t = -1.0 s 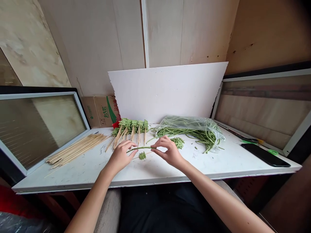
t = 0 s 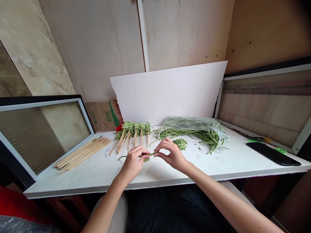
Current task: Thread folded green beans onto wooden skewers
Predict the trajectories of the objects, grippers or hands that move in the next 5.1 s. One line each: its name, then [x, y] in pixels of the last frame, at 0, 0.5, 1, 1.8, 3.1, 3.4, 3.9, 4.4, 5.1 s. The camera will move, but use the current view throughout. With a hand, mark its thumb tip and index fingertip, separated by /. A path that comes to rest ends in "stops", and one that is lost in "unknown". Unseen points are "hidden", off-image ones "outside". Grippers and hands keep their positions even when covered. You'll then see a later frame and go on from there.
long green bean: [143, 155] [142, 158] [141, 156] [143, 158] [141, 160] [141, 159] [142, 159] [143, 160] [137, 158]
left hand: [149, 155]/[150, 156] [151, 157]/[151, 158] [150, 156]/[151, 157] [152, 158]/[153, 161] [152, 158]/[154, 157] [149, 156]/[153, 151] [152, 158]/[152, 155] [150, 159]/[152, 161] [145, 157]/[146, 162]
right hand: [154, 156]/[154, 152] [153, 159]/[154, 156] [153, 159]/[153, 157] [155, 154]/[154, 160] [177, 143]/[177, 144] [165, 144]/[165, 144] [157, 153]/[156, 153] [154, 158]/[153, 160] [159, 157]/[158, 159]

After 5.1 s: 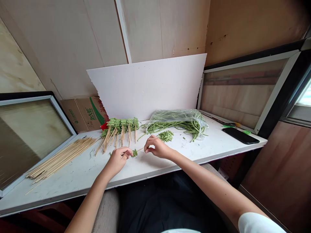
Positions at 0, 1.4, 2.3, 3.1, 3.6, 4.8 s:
long green bean: [123, 154] [129, 155] [129, 157] [127, 157] [127, 158] [131, 155]
left hand: [131, 152]/[133, 156] [137, 154]/[138, 152] [139, 156]/[141, 157] [138, 156]/[140, 157] [136, 155]/[141, 153] [137, 155]/[139, 154]
right hand: [146, 150]/[145, 152] [143, 151]/[143, 151] [140, 154]/[139, 155] [150, 148]/[151, 148] [146, 150]/[147, 150] [139, 156]/[139, 153]

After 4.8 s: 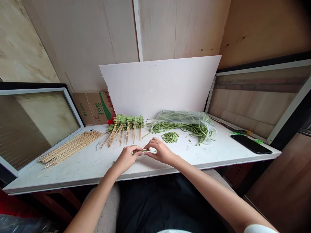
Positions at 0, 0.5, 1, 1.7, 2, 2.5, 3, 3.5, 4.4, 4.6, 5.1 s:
left hand: [142, 152]/[144, 151] [140, 155]/[144, 159] [142, 154]/[144, 156] [143, 155]/[146, 155] [142, 154]/[145, 146] [144, 156]/[147, 147] [145, 154]/[146, 154] [145, 153]/[145, 154] [145, 153]/[146, 154] [145, 154]/[146, 155] [141, 151]/[147, 146]
right hand: [145, 154]/[144, 151] [145, 154]/[144, 156] [149, 150]/[150, 150] [153, 147]/[155, 150] [147, 160]/[144, 152] [145, 157]/[143, 156] [146, 154]/[145, 153] [146, 153]/[145, 152] [154, 147]/[155, 148] [155, 146]/[157, 149] [150, 148]/[150, 146]

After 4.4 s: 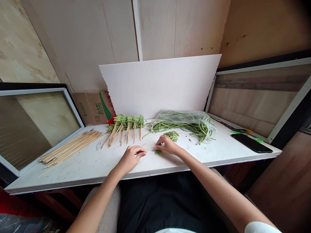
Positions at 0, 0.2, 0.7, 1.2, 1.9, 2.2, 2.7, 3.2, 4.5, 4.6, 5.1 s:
long green bean: [137, 153] [136, 154] [142, 151] [143, 150] [142, 152] [142, 155] [136, 154] [137, 154] [141, 151] stops
left hand: [145, 153]/[146, 154] [146, 153]/[147, 154] [141, 151]/[147, 145] [142, 151]/[144, 149] [144, 152]/[145, 153] [142, 154]/[145, 159] [145, 153]/[145, 155] [145, 153]/[146, 155] [145, 152]/[145, 151] stops
right hand: [154, 147]/[155, 147] [155, 146]/[157, 149] [151, 147]/[150, 146] [147, 150]/[147, 149] [145, 154]/[146, 152] [147, 155]/[146, 156] [154, 148]/[155, 148] [155, 143]/[158, 149] [148, 150]/[148, 152] [148, 150]/[149, 151] [146, 152]/[146, 150]

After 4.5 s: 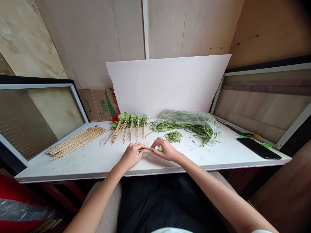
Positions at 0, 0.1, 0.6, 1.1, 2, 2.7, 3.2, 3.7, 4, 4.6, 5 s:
wooden skewer with bean pieces: hidden hidden hidden hidden hidden [140, 148] [141, 148] [141, 148] [140, 146] [142, 141] [144, 140]
short green bean piece: hidden hidden hidden hidden hidden [148, 150] [152, 140] [151, 143] [151, 144] [166, 132] [160, 134]
left hand: [148, 150]/[148, 150] [147, 149]/[148, 149] [148, 150]/[148, 149] [147, 151]/[148, 152] [146, 152]/[149, 155] [147, 146]/[147, 146] [137, 149]/[137, 146] [131, 153]/[131, 155] [128, 151]/[130, 151] [133, 146]/[134, 147] [135, 145]/[136, 147]
right hand: [151, 149]/[151, 151] [151, 149]/[152, 150] [149, 151]/[149, 149] [149, 151]/[148, 151] [152, 149]/[151, 150] [150, 146]/[149, 148] [153, 142]/[152, 144] [153, 145]/[151, 146] [152, 146]/[150, 146] [166, 131]/[165, 132] [161, 135]/[159, 137]

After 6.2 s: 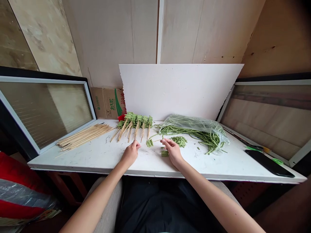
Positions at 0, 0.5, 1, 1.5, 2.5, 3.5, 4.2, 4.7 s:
short green bean piece: [162, 138] [161, 139] [165, 138] [159, 142] [156, 139] stops
short green bean piece: [165, 147] [165, 147] [165, 147] [165, 148] [164, 148] [166, 138] stops
right hand: [163, 140]/[162, 140] [161, 142]/[161, 143] [166, 139]/[165, 140] [160, 142]/[160, 145] [165, 147]/[167, 147] [167, 139]/[164, 138] [167, 139]/[165, 138] [167, 139]/[165, 141]

